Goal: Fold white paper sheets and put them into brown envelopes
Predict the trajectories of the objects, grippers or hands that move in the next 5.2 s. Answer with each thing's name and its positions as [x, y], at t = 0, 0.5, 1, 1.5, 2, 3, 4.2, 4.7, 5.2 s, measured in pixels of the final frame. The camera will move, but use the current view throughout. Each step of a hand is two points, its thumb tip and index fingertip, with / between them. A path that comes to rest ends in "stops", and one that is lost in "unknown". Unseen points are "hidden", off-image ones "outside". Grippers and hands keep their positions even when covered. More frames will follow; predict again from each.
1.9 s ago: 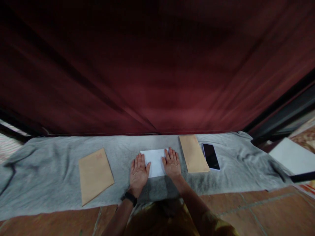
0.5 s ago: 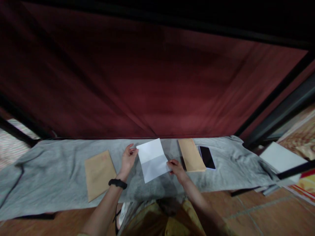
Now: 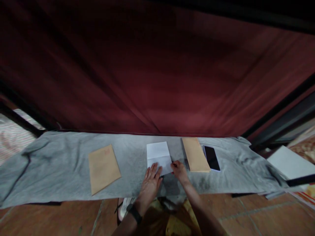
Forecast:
left hand: [160, 178]/[162, 168] [158, 179]/[159, 168] [171, 163]/[167, 153] [156, 161]/[152, 153] [167, 156]/[164, 148] [159, 165]/[156, 156] [162, 176]/[161, 166] stops
right hand: [172, 164]/[171, 166] [159, 164]/[157, 156] [166, 167]/[162, 157] [164, 165]/[163, 157] [164, 165]/[163, 157] [164, 165]/[163, 157] [159, 152]/[157, 146] [166, 146]/[167, 140] [168, 169]/[165, 161]

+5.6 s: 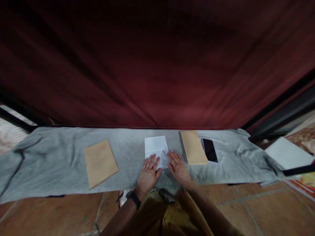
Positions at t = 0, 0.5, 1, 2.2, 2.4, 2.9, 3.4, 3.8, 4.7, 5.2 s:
left hand: [160, 169]/[160, 159] [151, 175]/[155, 167] [150, 172]/[159, 165] [146, 162]/[146, 165] [146, 161]/[146, 164] [146, 158]/[145, 156] [145, 158]/[146, 155] [146, 156]/[146, 154] [147, 153]/[146, 153] [146, 153]/[147, 154]
right hand: [169, 165]/[166, 157] [165, 172]/[163, 163] [166, 169]/[163, 163] [169, 160]/[168, 162] [169, 159]/[168, 160] [169, 157]/[169, 158] [168, 154]/[169, 155] [168, 152]/[169, 153] [167, 148]/[169, 148] [167, 146]/[169, 146]

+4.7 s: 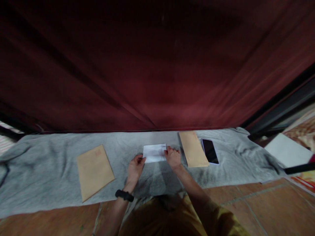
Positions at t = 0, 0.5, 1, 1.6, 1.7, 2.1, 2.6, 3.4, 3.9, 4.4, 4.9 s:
left hand: [145, 158]/[145, 157] [144, 157]/[145, 158] [145, 157]/[145, 157] [145, 158]/[146, 156] [149, 161]/[151, 157] [157, 168]/[156, 158] [157, 169]/[157, 158] [157, 168]/[155, 157] [156, 163]/[154, 154] [152, 157]/[146, 149] [152, 156]/[147, 148]
right hand: [166, 151]/[168, 150] [166, 149]/[168, 149] [166, 148]/[168, 148] [166, 148]/[168, 149] [166, 148]/[168, 148] [166, 148]/[168, 149] [159, 153]/[157, 149] [158, 153]/[163, 145] stops

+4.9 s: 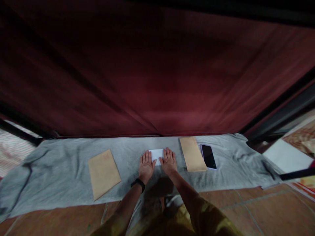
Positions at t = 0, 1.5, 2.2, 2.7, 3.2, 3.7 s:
left hand: [155, 161]/[150, 153] [158, 173]/[158, 163] [155, 171]/[153, 160] [158, 160]/[153, 151] [159, 166]/[160, 157] [156, 166]/[153, 156]
right hand: [161, 158]/[164, 150] [162, 162]/[165, 154] [163, 166]/[165, 157] [163, 166]/[165, 157] [163, 161]/[163, 155] [163, 159]/[165, 151]

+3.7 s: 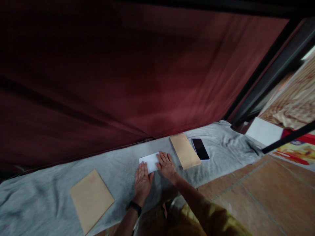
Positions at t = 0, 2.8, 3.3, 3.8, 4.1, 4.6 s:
white paper sheet: [151, 163] [155, 172] stops
left hand: [151, 173]/[146, 164] [154, 182]/[154, 170] [150, 179]/[145, 169] [162, 185]/[158, 173] [156, 190]/[149, 177] [162, 192]/[157, 178]
right hand: [157, 164]/[157, 155] [154, 175]/[150, 168] [161, 173]/[162, 162] [163, 174]/[164, 162] stops

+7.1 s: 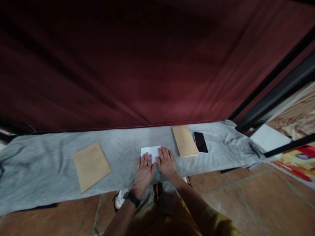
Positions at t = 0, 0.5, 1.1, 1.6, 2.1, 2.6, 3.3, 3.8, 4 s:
left hand: [154, 165]/[151, 156] [153, 170]/[148, 159] [156, 173]/[153, 162] [159, 165]/[159, 158] [160, 164]/[160, 156] [156, 155]/[158, 150] [146, 162]/[144, 165] stops
right hand: [158, 158]/[159, 150] [162, 159]/[162, 150] [165, 160]/[165, 151] [167, 159]/[164, 153] [164, 157]/[162, 158] [168, 152]/[163, 154] [165, 159]/[164, 160] [163, 162]/[162, 155] [156, 165]/[155, 156]

